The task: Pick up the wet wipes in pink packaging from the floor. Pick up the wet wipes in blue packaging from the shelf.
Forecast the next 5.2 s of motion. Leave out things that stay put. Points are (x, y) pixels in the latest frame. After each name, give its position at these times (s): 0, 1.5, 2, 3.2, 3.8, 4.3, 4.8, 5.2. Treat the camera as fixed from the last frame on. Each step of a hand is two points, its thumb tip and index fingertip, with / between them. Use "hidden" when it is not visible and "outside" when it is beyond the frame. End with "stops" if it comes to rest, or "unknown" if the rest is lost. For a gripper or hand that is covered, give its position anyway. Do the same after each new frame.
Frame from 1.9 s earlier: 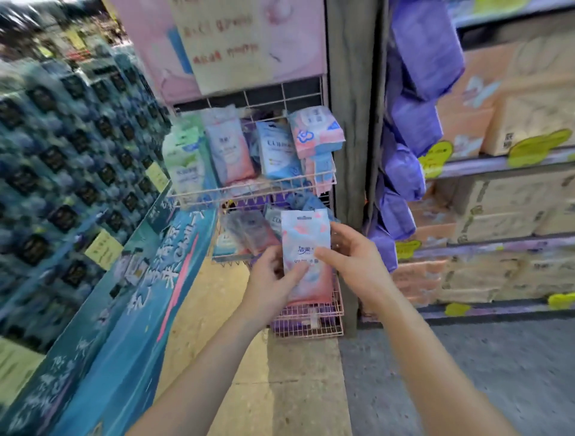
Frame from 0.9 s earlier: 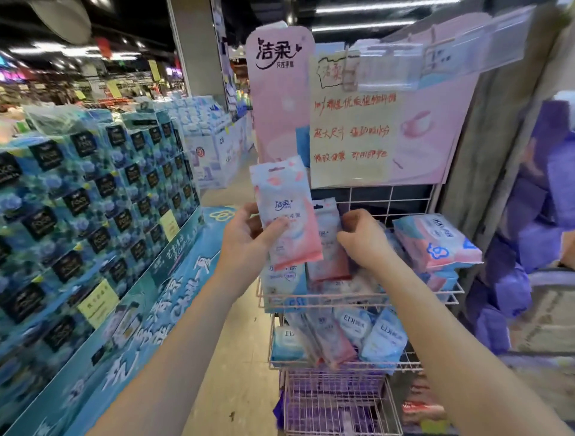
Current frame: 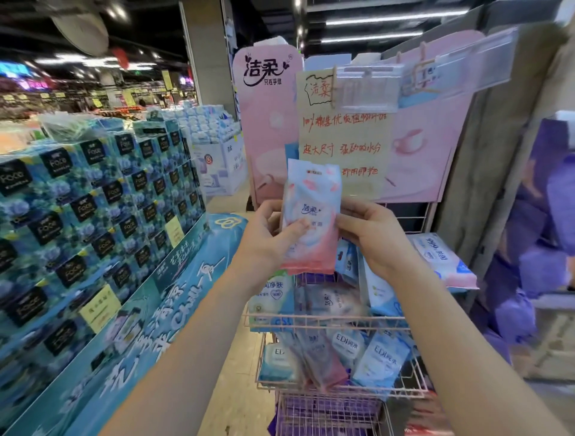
pink wet wipe pack: (311, 217) (288, 203) (295, 197) (316, 227) (310, 250) (311, 249) (319, 255) (317, 252)
pink wet wipe pack: (311, 218) (286, 205) (294, 199) hidden hidden hidden hidden hidden
pink wet wipe pack: (331, 304) (324, 293) (323, 260) (319, 260) (311, 274) (313, 272) (315, 284) (316, 286)
left hand: (307, 221)/(295, 214) (282, 205)/(275, 189) (292, 204)/(281, 188) (319, 250)/(308, 212) (319, 273)/(297, 231) (317, 265)/(293, 226) (327, 262)/(314, 226) (383, 281)/(358, 274)
right hand: (335, 219)/(327, 203) (321, 303)/(309, 272) (329, 250)/(327, 235) (322, 249)/(343, 200) (312, 272)/(323, 231) (314, 269)/(325, 228) (365, 256)/(351, 241) (382, 247)/(368, 238)

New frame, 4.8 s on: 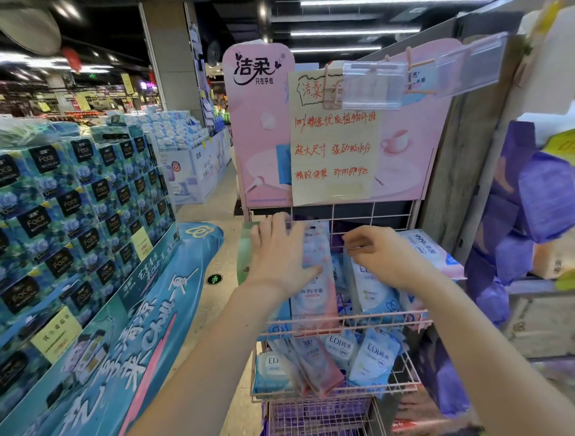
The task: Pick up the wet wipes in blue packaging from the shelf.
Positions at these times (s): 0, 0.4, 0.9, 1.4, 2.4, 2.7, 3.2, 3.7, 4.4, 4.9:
bunch of blue wet wipe packs: (373, 288) (378, 275) (395, 270) (392, 255) (312, 212) (308, 217) (302, 218) (309, 213) (339, 210) (349, 221)
blue wet wipe packs: hidden hidden hidden hidden (358, 280) (338, 275) (353, 266) (353, 240) (370, 230) (356, 231)
left hand: (323, 262)/(307, 227) (378, 278)/(352, 273) (392, 276)/(351, 270) (383, 265)/(363, 254) (311, 230)/(290, 215) (312, 235)/(290, 217) (306, 236)/(287, 218) (312, 230)/(292, 211) (337, 213)/(325, 203) (352, 247)/(330, 213)
right hand: (359, 254)/(344, 241) (375, 245)/(360, 236) (374, 243)/(364, 235) (384, 222)/(378, 214) (348, 260)/(347, 252) (346, 292)/(342, 258) (342, 281)/(355, 247) (330, 238)/(349, 212) (350, 208)/(376, 198) (379, 224)/(361, 199)

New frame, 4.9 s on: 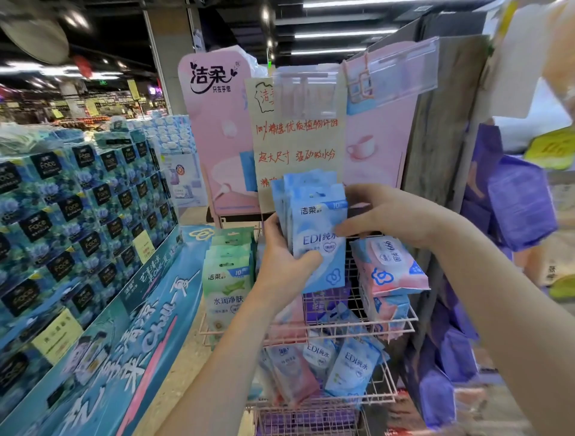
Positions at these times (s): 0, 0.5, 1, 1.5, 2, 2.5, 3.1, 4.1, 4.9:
bunch of blue wet wipe packs: (313, 229) (329, 237) (332, 268) (331, 274) stops
blue wet wipe packs: (321, 239) (331, 243) (334, 275) (335, 291) stops
blue wet wipe pack: (352, 369) (352, 369) (352, 369) (352, 369) (352, 369) (359, 348) (346, 381) (295, 417) (309, 408)
blue wet wipe pack: hidden hidden hidden hidden hidden hidden hidden (347, 338) (361, 358)
left hand: (315, 256)/(296, 221) (332, 260)/(324, 229) (334, 267)/(301, 230) (342, 304)/(334, 270) (328, 394)/(322, 383) (355, 390)/(341, 350) (344, 369)/(337, 377) (286, 406)/(287, 401) (301, 398)/(304, 397)
right hand: (339, 233)/(322, 207) (341, 255)/(330, 218) (342, 259)/(344, 231) (355, 270)/(352, 241) (358, 387)/(351, 368) (361, 373)/(356, 361) (370, 383)/(356, 363) (343, 349)/(353, 330) (371, 365)/(370, 362)

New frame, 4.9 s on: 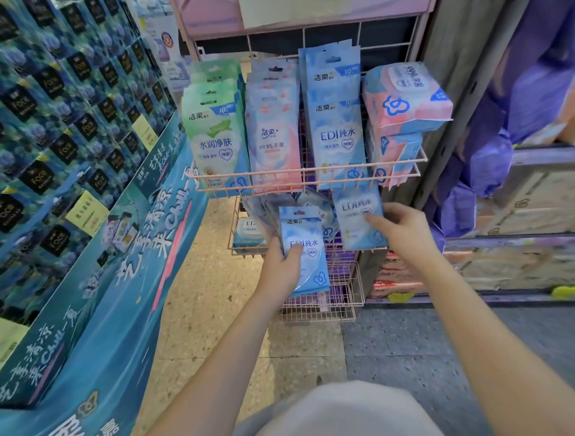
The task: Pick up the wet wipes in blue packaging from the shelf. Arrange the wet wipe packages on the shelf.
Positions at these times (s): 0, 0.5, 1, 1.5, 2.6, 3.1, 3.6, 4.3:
blue wet wipe pack: (305, 250) (296, 252) (339, 94) (332, 105) hidden hidden hidden hidden
blue wet wipe pack: (358, 214) (303, 254) (342, 92) (335, 110) (339, 121) stops
bunch of pink wet wipe packs: (268, 212) (268, 212) (268, 212) (268, 212) (275, 214) (291, 243) (312, 232) (276, 102)
left hand: (297, 241)/(299, 241) (303, 256)/(292, 243) (329, 127)/(303, 100) (329, 117)/(306, 100) (285, 225)/(259, 223) (294, 248)/(279, 243) (311, 267)/(287, 238) (265, 126)/(241, 108)
right hand: (367, 216)/(367, 214) (313, 261)/(309, 244) (346, 121)/(354, 56) (340, 94)/(360, 91) (291, 231)/(292, 226) (293, 244)/(307, 235) (321, 245)/(328, 234) (271, 119)/(285, 78)

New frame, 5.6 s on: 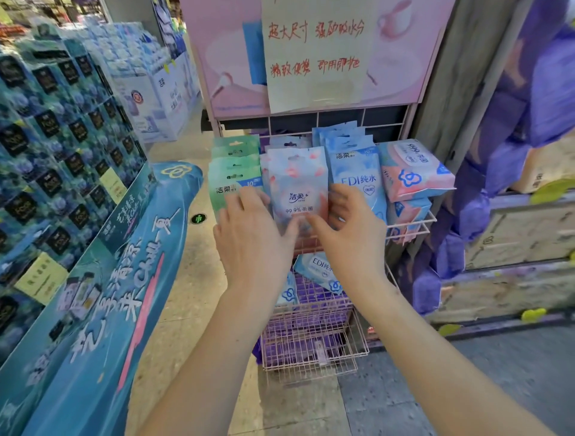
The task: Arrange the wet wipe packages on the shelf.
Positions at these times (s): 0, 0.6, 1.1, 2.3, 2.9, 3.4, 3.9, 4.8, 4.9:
bunch of pink wet wipe packs: (297, 193) (309, 201) stops
small blue lidded wipe pack: (319, 271) (319, 271) (322, 266) (325, 269) (315, 276) (315, 274) (307, 276) (308, 274) (309, 272)
small blue lidded wipe pack: (287, 289) (281, 289) (277, 288) (280, 278) (277, 271) (276, 268) (272, 274) stops
left hand: (300, 216)/(263, 202) (308, 249)/(294, 252) (285, 291)/(261, 283) (284, 280)/(257, 266) (279, 278)/(258, 270) (277, 271)/(253, 270) (282, 276)/(252, 275) (280, 289)/(248, 270) (278, 288)/(248, 270)
right hand: (308, 217)/(324, 189) (336, 242)/(338, 236) (327, 284)/(350, 265) (333, 255)/(340, 254) (323, 257)/(325, 258) (321, 254)/(321, 253) (308, 274)/(309, 262) (312, 261)/(311, 255) (313, 259)/(312, 254)

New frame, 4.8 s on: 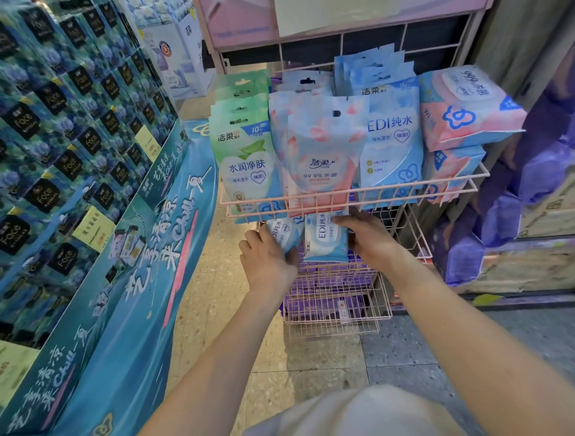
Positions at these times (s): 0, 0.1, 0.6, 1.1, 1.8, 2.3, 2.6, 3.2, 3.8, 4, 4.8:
small blue lidded wipe pack: (325, 236) (326, 234) (324, 237) (319, 244) (315, 249) (316, 249) (316, 249) (316, 249) (316, 249) (316, 249) hidden
small blue lidded wipe pack: (282, 232) (283, 231) (283, 237) (283, 245) (280, 248) stops
left hand: (296, 250)/(264, 230) (295, 249)/(264, 229) (299, 248)/(268, 246) (296, 248)/(269, 252) (291, 260)/(264, 247) (270, 258)/(255, 264) (263, 263)/(261, 262) (253, 264)/(255, 253) (256, 260)/(258, 252) (266, 256)/(255, 248) (374, 237)/(357, 222)
right hand: (333, 222)/(332, 216) (334, 220)/(334, 215) (330, 225)/(328, 218) (320, 232)/(319, 230) (323, 237)/(325, 235) (351, 238)/(352, 228) (322, 275)/(337, 260) (329, 269)/(343, 266) (328, 268)/(341, 263) (325, 271)/(338, 261) (392, 222)/(391, 207)

